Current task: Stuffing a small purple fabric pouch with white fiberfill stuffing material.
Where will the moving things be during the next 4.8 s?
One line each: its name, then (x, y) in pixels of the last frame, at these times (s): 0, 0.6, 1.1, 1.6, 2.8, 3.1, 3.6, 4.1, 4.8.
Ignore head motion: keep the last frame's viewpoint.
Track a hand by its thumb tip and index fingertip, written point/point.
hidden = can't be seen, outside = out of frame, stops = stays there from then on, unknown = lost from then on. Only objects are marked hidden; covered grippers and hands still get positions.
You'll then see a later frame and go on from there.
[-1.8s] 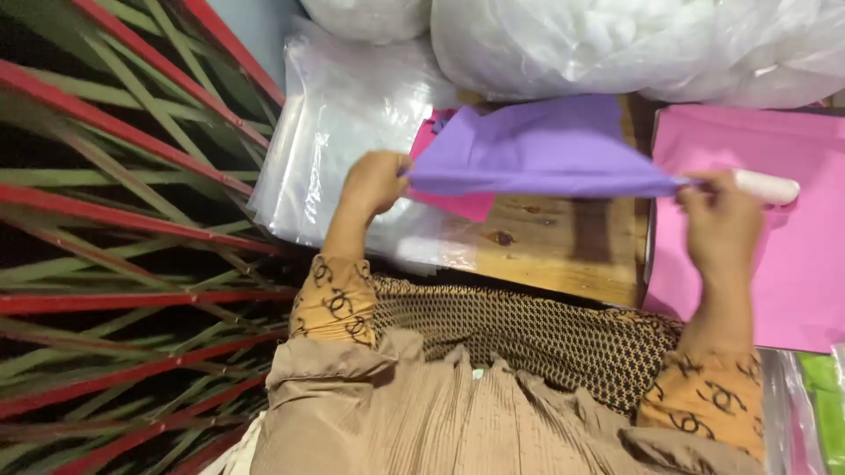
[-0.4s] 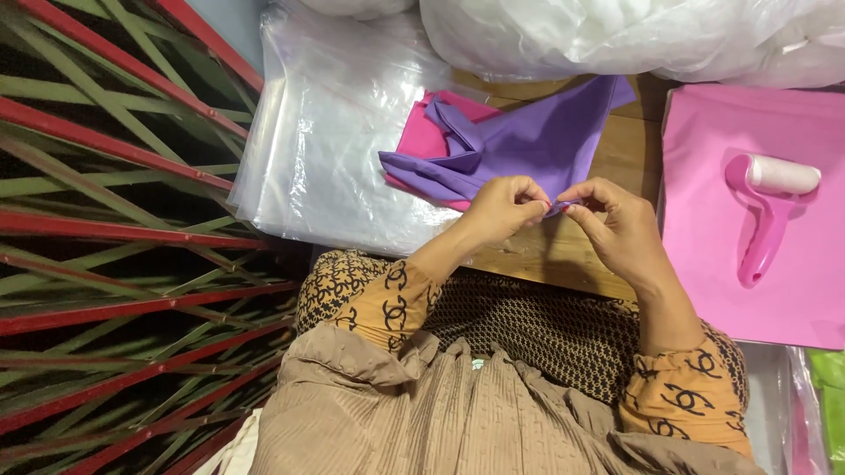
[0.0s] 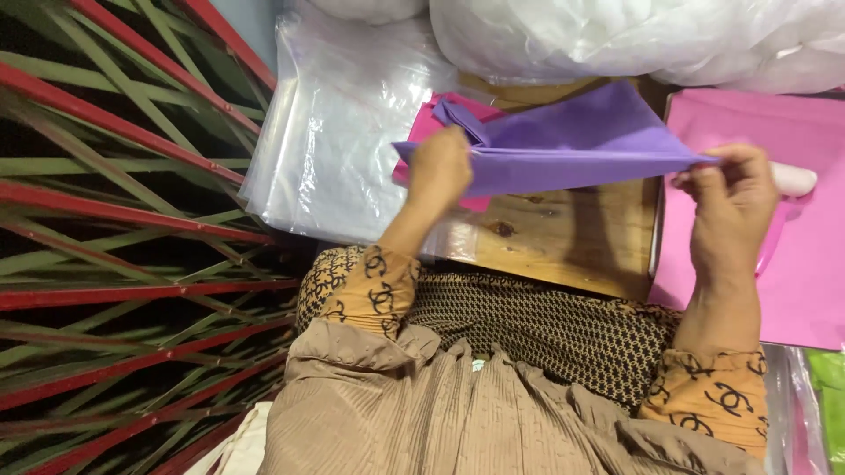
purple fabric pouch: (561, 142) (567, 163) (579, 161) (568, 161) (635, 138) (564, 163) (548, 161) (542, 171) (617, 189)
left hand: (454, 157)/(462, 153) (478, 202)/(477, 183) (471, 210)/(476, 190) (438, 136)/(443, 130) (462, 150)/(462, 155) (430, 205)/(417, 214) (428, 164)/(429, 178) (440, 132)/(472, 148) (469, 130)/(498, 136)
right hand: (696, 158)/(712, 156) (678, 168)/(676, 164) (684, 193)/(691, 169) (707, 174)/(708, 173) (832, 220)/(810, 239) (716, 236)/(708, 221) (682, 192)/(682, 178) (661, 212)/(644, 206) (792, 178)/(758, 162)

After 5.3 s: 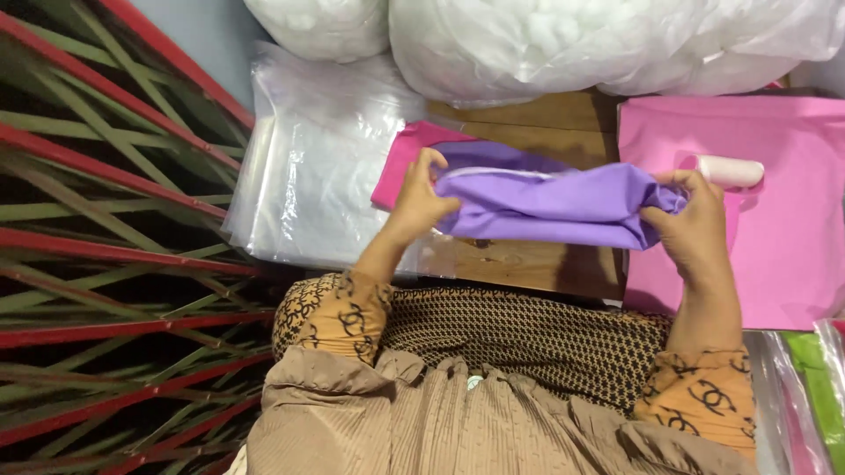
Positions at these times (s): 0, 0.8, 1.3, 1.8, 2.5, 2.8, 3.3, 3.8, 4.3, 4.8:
purple fabric pouch: (552, 201) (599, 211) (546, 219) (561, 194) (575, 161) (550, 193) (544, 198) (528, 187) (522, 189) (540, 195)
left hand: (451, 207)/(445, 169) (383, 195)/(393, 170) (427, 209)/(427, 186) (463, 180)/(481, 187) (392, 119)/(408, 125) (417, 175)/(417, 182) (453, 200)/(433, 164) (412, 184)/(415, 178) (419, 236)/(412, 234) (446, 196)/(458, 192)
right hand: (649, 218)/(654, 182) (837, 236)/(810, 230) (674, 203)/(658, 197) (662, 162)/(666, 175) (703, 150)/(677, 151) (667, 174)/(671, 173) (656, 176)/(649, 179) (642, 196)/(635, 191) (637, 217)/(623, 208) (651, 190)/(637, 185)

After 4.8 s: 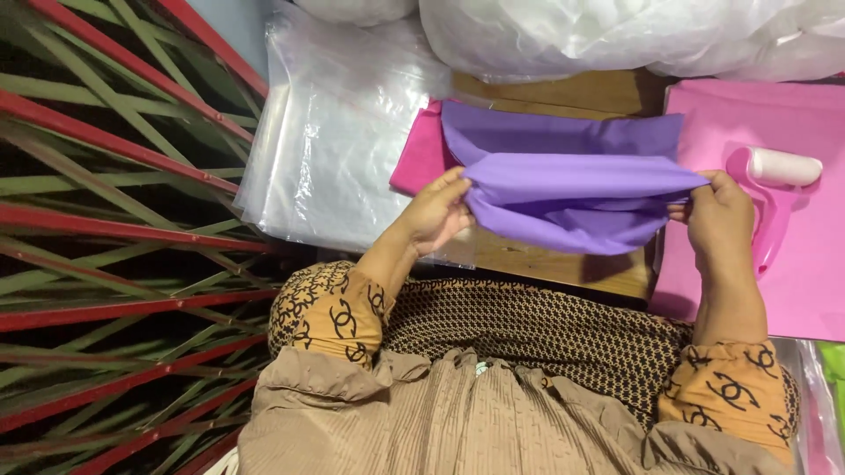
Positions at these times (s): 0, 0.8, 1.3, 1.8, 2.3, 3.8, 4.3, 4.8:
purple fabric pouch: (574, 187) (593, 202) (616, 156) (578, 183) (567, 185) (587, 189) (586, 190) (595, 199)
left hand: (472, 184)/(486, 180) (453, 160)/(457, 167) (448, 154)/(440, 111) (450, 191)/(444, 177) (456, 150)/(457, 149) (472, 200)/(480, 184) (484, 197)/(496, 177) (454, 146)/(466, 145)
right hand: (698, 187)/(683, 181) (712, 187)/(713, 187) (756, 188)/(802, 157) (697, 192)/(689, 188) (696, 190)/(687, 187) (715, 181)/(709, 177) (691, 183)/(691, 177) (778, 176)/(728, 170)

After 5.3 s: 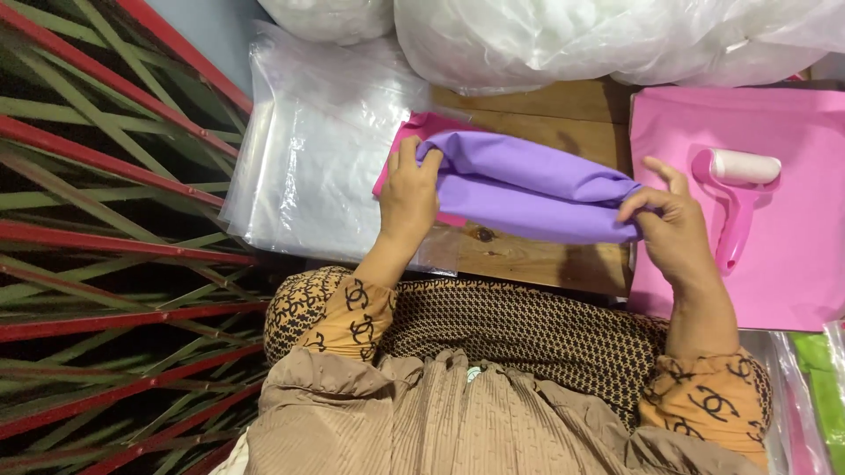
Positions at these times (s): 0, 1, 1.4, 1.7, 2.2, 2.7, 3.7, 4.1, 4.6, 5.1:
purple fabric pouch: (531, 187) (551, 203) (564, 210) (556, 209) (544, 212) (549, 193) (534, 219) (540, 222) (537, 224) (539, 210)
left hand: (418, 181)/(435, 159) (429, 181)/(442, 177) (441, 205)/(457, 198) (445, 215)/(457, 185) (432, 196)/(447, 182) (436, 195)/(447, 164) (458, 214)/(457, 200) (475, 219)/(471, 222) (487, 221)/(489, 225) (497, 213)/(500, 216)
right hand: (640, 222)/(620, 218) (675, 211)/(656, 197) (674, 192)/(688, 189) (637, 220)/(654, 188) (656, 221)/(633, 198) (660, 184)/(676, 189) (592, 236)/(596, 194) (581, 247)/(582, 220) (565, 235)/(555, 217) (562, 230)/(557, 198)

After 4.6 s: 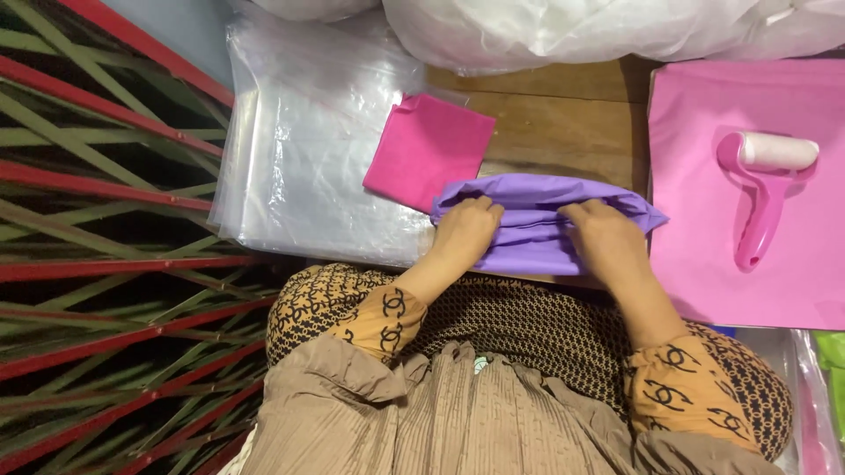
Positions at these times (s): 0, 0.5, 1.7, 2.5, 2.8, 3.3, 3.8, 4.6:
tuft of white fiberfill: hidden hidden hidden hidden (644, 14) (559, 212) (568, 218) (586, 204)
left hand: (490, 217)/(493, 221) (501, 209)/(504, 212) (431, 161)/(429, 134) outside (592, 47)/(600, 30) (511, 209)/(505, 208) (559, 226)/(569, 193) (516, 201)/(525, 189)
right hand: (574, 233)/(564, 214) (571, 229)/(566, 193) (449, 188)/(443, 170) outside (692, 35)/(672, 46) (577, 213)/(570, 194) (583, 214)/(574, 186) (593, 219)/(593, 185)

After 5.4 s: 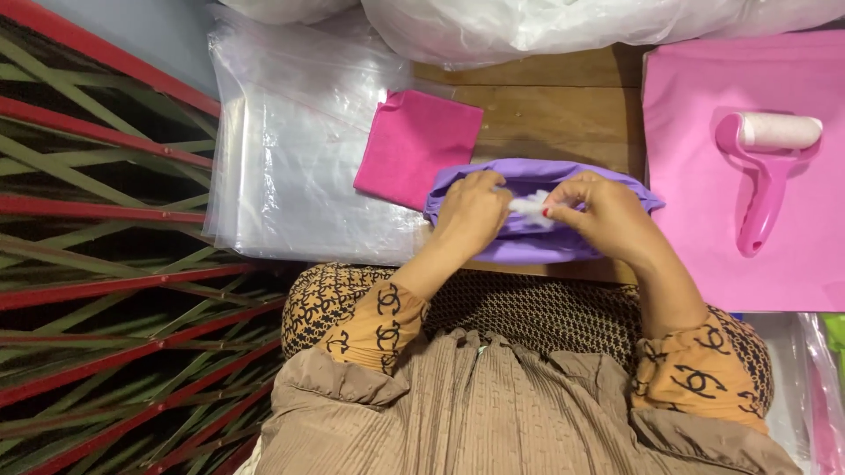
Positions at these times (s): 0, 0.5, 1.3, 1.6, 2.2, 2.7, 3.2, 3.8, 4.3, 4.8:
tuft of white fiberfill: (533, 208) (586, 189) (542, 211) (531, 218) (528, 222) (574, 206) (576, 193) stops
left hand: (504, 210)/(505, 204) (496, 209)/(499, 179) (515, 235)/(525, 217) (512, 226)/(528, 198) (520, 228)/(528, 204) (498, 204)/(505, 198) (548, 211)/(557, 181) (479, 209)/(484, 208) (521, 222)/(527, 180) (537, 98)/(531, 34)
right hand: (548, 212)/(548, 207) (607, 190)/(610, 197) (564, 213)/(565, 200) (553, 220)/(555, 213) (537, 226)/(535, 215) (578, 214)/(574, 202) (639, 177)/(646, 178) (622, 201)/(643, 179) (550, 217)/(548, 189) (566, 88)/(580, 26)

